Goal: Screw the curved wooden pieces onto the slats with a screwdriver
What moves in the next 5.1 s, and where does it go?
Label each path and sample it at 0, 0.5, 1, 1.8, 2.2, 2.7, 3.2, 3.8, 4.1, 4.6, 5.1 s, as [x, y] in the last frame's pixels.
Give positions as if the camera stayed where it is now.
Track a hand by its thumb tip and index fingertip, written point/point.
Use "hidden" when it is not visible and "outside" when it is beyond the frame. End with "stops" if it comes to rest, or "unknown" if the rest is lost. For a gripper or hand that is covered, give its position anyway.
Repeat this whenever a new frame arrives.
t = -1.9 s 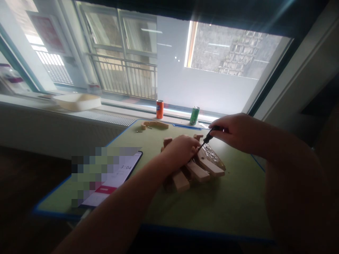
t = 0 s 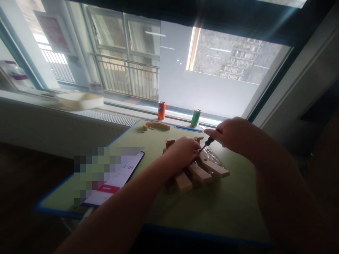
black-handled screwdriver: [209, 141] [223, 167] [240, 161] [272, 95] [234, 129] [210, 128] [206, 130] [206, 135] [206, 135] [205, 135] [207, 139]
wooden slat assembly with curved pieces: [198, 167] [198, 167] [199, 169] [194, 161] [191, 162] stops
left hand: [201, 153]/[202, 150] [201, 154]/[201, 152] [199, 155]/[200, 157] [190, 149]/[199, 146] [188, 144]/[200, 144] [192, 151]/[200, 151] stops
right hand: [208, 132]/[218, 137] [207, 150]/[213, 154] [225, 153]/[230, 155] [256, 105]/[265, 81] [221, 130]/[222, 137] [204, 131]/[207, 127] [200, 134]/[203, 130] [205, 130]/[203, 129] [205, 130]/[202, 130] [206, 129]/[205, 129] [209, 127]/[216, 136]

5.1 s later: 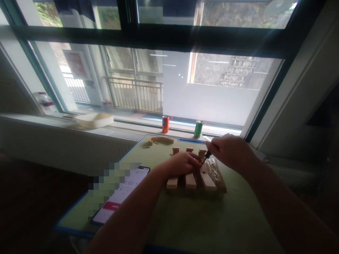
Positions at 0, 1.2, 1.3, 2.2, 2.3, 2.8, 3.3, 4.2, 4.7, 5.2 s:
black-handled screwdriver: [208, 154] [213, 143] [217, 136] [211, 148] stops
left hand: [194, 168]/[204, 167] [193, 165]/[201, 166] [192, 165]/[201, 165] [173, 156]/[172, 159] [172, 156]/[171, 158] [192, 142]/[196, 136] [204, 167]/[206, 165] [207, 170]/[209, 169] stops
right hand: [209, 143]/[217, 150] [217, 131]/[221, 144] [224, 125]/[226, 139] [216, 148]/[213, 150] [216, 148]/[213, 150] [216, 147]/[212, 147] [215, 147]/[211, 147] unknown

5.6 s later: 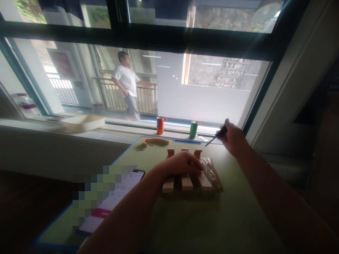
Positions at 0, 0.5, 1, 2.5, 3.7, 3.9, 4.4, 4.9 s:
black-handled screwdriver: [219, 133] [207, 147] [203, 151] [204, 150] [204, 151] [203, 152] [199, 151] [207, 151]
left hand: [202, 174]/[204, 170] [203, 174]/[202, 171] [202, 174]/[202, 172] [203, 174]/[202, 172] [204, 174]/[204, 171] [206, 169]/[204, 165] [205, 167]/[206, 164] [206, 166]/[206, 165]
right hand: [227, 119]/[224, 125] [206, 130]/[206, 135] [199, 138]/[200, 140] [202, 141]/[196, 138] [203, 144]/[201, 141] [198, 143]/[205, 145] [200, 150]/[195, 144] [203, 151]/[204, 147]

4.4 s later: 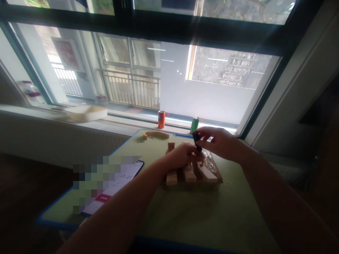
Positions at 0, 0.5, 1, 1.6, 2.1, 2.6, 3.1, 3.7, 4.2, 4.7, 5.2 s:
black-handled screwdriver: [198, 144] [206, 144] [205, 144] [200, 142] [202, 143] [200, 143] [200, 143] [203, 143] [202, 143] stops
right hand: [199, 142]/[195, 137] [202, 144]/[203, 140] [207, 142]/[201, 133] [202, 142]/[197, 137] [201, 144]/[196, 138] [197, 146]/[199, 143] [196, 147]/[199, 145] [199, 145]/[203, 140] [205, 140]/[199, 128] [204, 137]/[199, 130] [202, 137]/[197, 131]

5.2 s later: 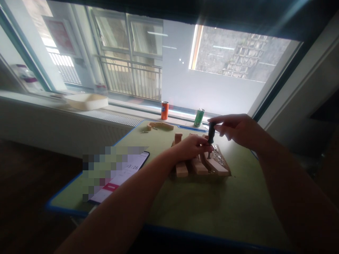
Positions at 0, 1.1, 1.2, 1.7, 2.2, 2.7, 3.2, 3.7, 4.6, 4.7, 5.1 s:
left hand: [214, 150]/[213, 151] [212, 146]/[214, 140] [211, 146]/[212, 140] [212, 146]/[214, 143] [212, 147]/[213, 149] [214, 146]/[213, 147] [213, 147]/[215, 147] [213, 146]/[214, 146] [216, 149]/[215, 150] [215, 148]/[216, 150] [216, 151]/[212, 147]
right hand: [214, 128]/[208, 122] [208, 130]/[205, 126] [206, 130]/[204, 126] [208, 130]/[205, 124] [210, 133]/[206, 126] [210, 132]/[205, 126] [214, 132]/[206, 124] [211, 132]/[206, 126] [207, 136]/[214, 134] [212, 135]/[210, 130] [204, 137]/[211, 133]

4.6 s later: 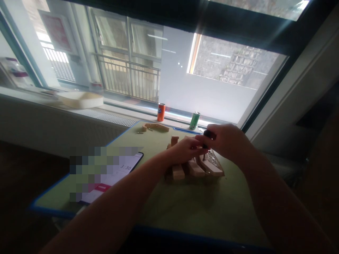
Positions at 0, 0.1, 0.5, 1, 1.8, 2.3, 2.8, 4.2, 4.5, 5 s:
black-handled screwdriver: [206, 141] [204, 140] [200, 137] [205, 137] [218, 136] [223, 161] [219, 160] [221, 153] [223, 151] [218, 149]
wooden slat assembly with curved pieces: [195, 164] [195, 164] [195, 164] [195, 164] [195, 164] [189, 157] stops
left hand: [208, 151]/[207, 152] [206, 150]/[208, 152] [207, 153]/[204, 149] [208, 152]/[205, 149] [164, 133]/[168, 132] unknown
right hand: [199, 139]/[206, 137] [204, 138]/[202, 133] [196, 140]/[203, 136] [197, 139]/[205, 141] [212, 137]/[216, 140] [212, 156]/[215, 160] [211, 153]/[210, 157] [220, 147]/[216, 147] [215, 150]/[215, 148] [213, 153]/[212, 148]

